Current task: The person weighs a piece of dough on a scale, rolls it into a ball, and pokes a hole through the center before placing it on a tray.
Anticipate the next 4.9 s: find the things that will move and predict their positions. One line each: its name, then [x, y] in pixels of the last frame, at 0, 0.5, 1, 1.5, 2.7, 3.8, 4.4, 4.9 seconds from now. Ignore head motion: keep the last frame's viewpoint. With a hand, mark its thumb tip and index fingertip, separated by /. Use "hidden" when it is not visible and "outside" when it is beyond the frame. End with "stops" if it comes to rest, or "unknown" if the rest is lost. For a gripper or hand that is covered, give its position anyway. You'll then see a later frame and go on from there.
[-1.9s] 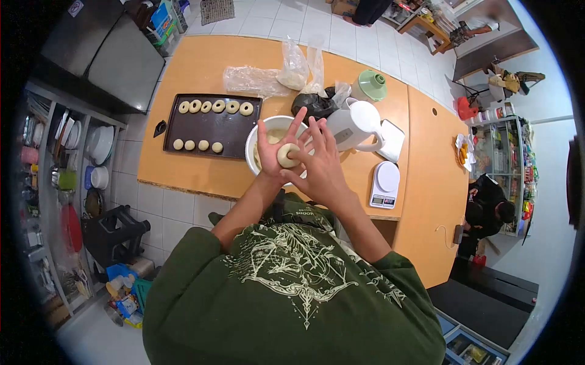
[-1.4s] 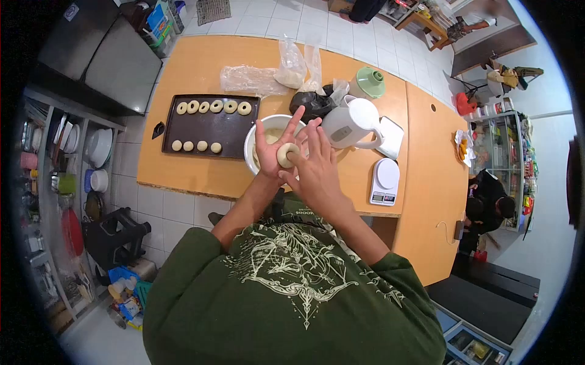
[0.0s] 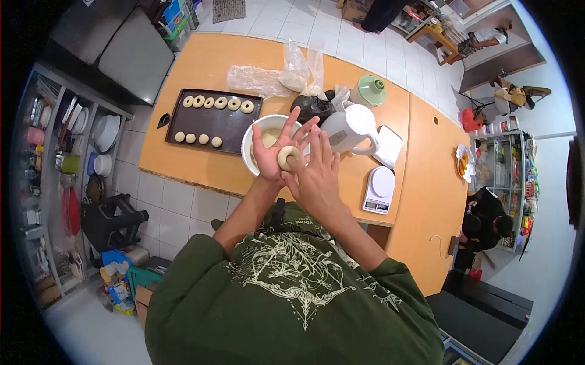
pale dough ring: [289, 159] [283, 159] [271, 156] [267, 158] [275, 155] [285, 148] stops
left hand: [250, 121]/[300, 108] [243, 121]/[296, 109] [238, 117]/[287, 108] [238, 117]/[287, 112] [252, 118]/[299, 116] [274, 134]/[287, 138] [284, 152]/[283, 150] [285, 152]/[285, 146]
right hand: [285, 174]/[292, 160] [282, 176]/[288, 159] [267, 168]/[274, 155] [261, 170]/[271, 157] [276, 167]/[282, 154] [288, 149]/[292, 137] [294, 152]/[293, 139] [291, 146]/[293, 138]

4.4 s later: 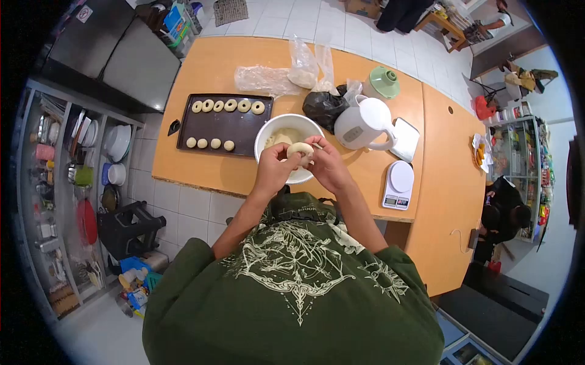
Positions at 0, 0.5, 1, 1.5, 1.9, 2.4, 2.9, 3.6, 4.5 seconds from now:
left hand: [298, 153]/[298, 150] [299, 152]/[299, 147] [297, 150]/[299, 148] [290, 150]/[297, 144] [281, 140]/[296, 137] [287, 144]/[298, 142] [292, 149]/[299, 146] [288, 146]/[297, 144] [287, 145]/[296, 144]
right hand: [309, 152]/[307, 139] [305, 147]/[307, 138] [299, 150]/[296, 143] [298, 154]/[299, 142] [305, 147]/[302, 133] [302, 150]/[300, 145] [300, 151]/[299, 141] [298, 151]/[294, 146] [301, 150]/[298, 141]

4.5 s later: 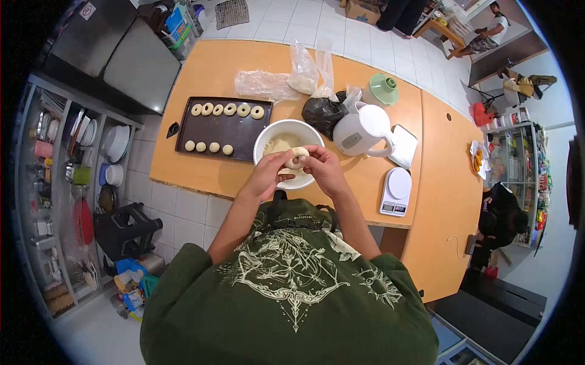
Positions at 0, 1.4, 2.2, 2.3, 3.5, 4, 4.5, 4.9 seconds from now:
left hand: [286, 151]/[295, 149] [295, 158]/[297, 154] [284, 147]/[297, 147] [283, 147]/[297, 147] [297, 159]/[296, 155] [287, 151]/[294, 148] [282, 148]/[293, 146] [289, 151]/[293, 149]
right hand: [300, 156]/[297, 147] [304, 157]/[303, 149] [312, 145]/[300, 141] [312, 146]/[301, 142] [301, 156]/[301, 148] [309, 147]/[301, 145] [310, 146]/[303, 143] [303, 152]/[298, 143]

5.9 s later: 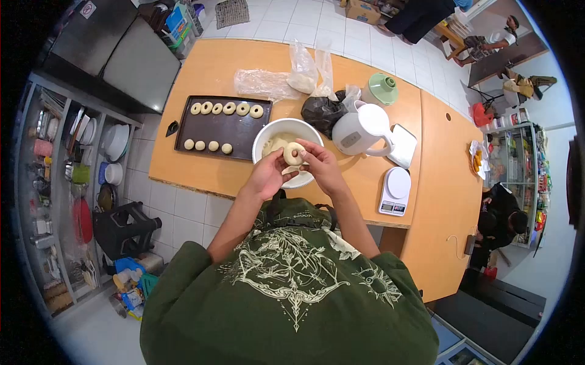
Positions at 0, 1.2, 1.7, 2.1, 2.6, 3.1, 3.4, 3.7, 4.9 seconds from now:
pale dough ring: [294, 153] [296, 157] [294, 155] [293, 158] [294, 158] [299, 153] [298, 150] [296, 152] [242, 114]
left hand: [279, 147]/[291, 144] [292, 157]/[295, 152] [285, 150]/[283, 143] [292, 159]/[290, 143] [291, 158]/[288, 143] [288, 153]/[290, 145] [286, 150]/[288, 143] [285, 150]/[287, 144] [237, 114]/[239, 111]
right hand: [301, 150]/[295, 140] [303, 154]/[300, 145] [301, 155]/[302, 146] [297, 160]/[295, 146] [299, 158]/[297, 150] [306, 149]/[305, 143] [306, 148]/[305, 140] [304, 149]/[305, 142] [250, 112]/[252, 107]

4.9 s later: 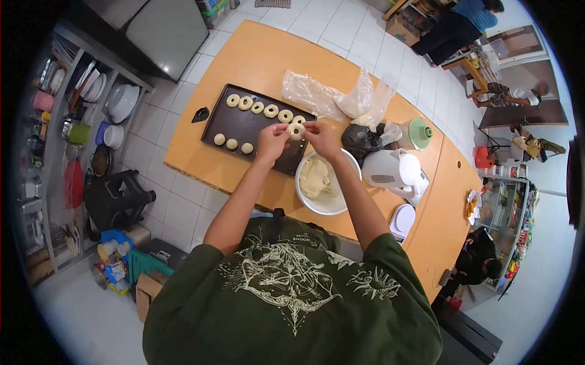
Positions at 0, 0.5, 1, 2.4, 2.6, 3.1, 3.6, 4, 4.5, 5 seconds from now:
left hand: [289, 128]/[290, 124] [289, 133]/[290, 129] [292, 134]/[288, 131] [287, 132]/[286, 133] [286, 130]/[285, 130] [269, 130]/[270, 130] [251, 138]/[255, 146] [252, 138]/[257, 147] [261, 136]/[265, 147] [260, 137]/[264, 145]
right hand: [302, 130]/[302, 122] [300, 133]/[303, 132] [300, 135]/[303, 136] [304, 132]/[305, 133] [303, 127]/[305, 128] [284, 128]/[288, 123] [259, 152]/[262, 146] [255, 157]/[261, 146] [258, 153]/[262, 147] [258, 152]/[262, 146]

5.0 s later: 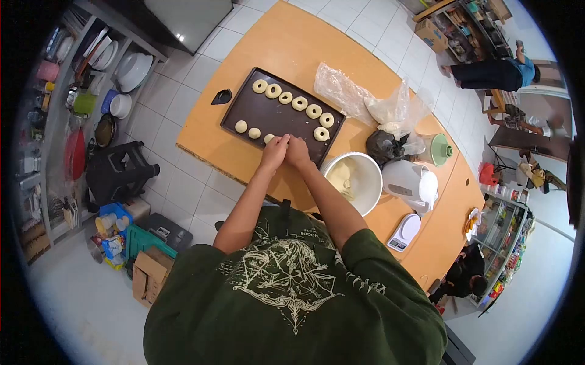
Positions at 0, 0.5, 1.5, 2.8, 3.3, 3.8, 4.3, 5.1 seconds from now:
small dough ball: hidden hidden hidden [320, 148] [369, 186] [370, 200] [371, 210] [373, 214]
left hand: [287, 132]/[289, 139] [288, 134]/[289, 141] [288, 135]/[290, 141] [314, 129]/[325, 134] [376, 156]/[397, 169] [382, 175]/[402, 185] [389, 187]/[408, 193] [387, 187]/[414, 193]
right hand: [280, 144]/[285, 138] [279, 143]/[284, 139] [280, 142]/[285, 141] [315, 153]/[320, 142] [370, 202]/[379, 186] [376, 215]/[384, 204] [377, 223]/[383, 213] [378, 231]/[396, 217]

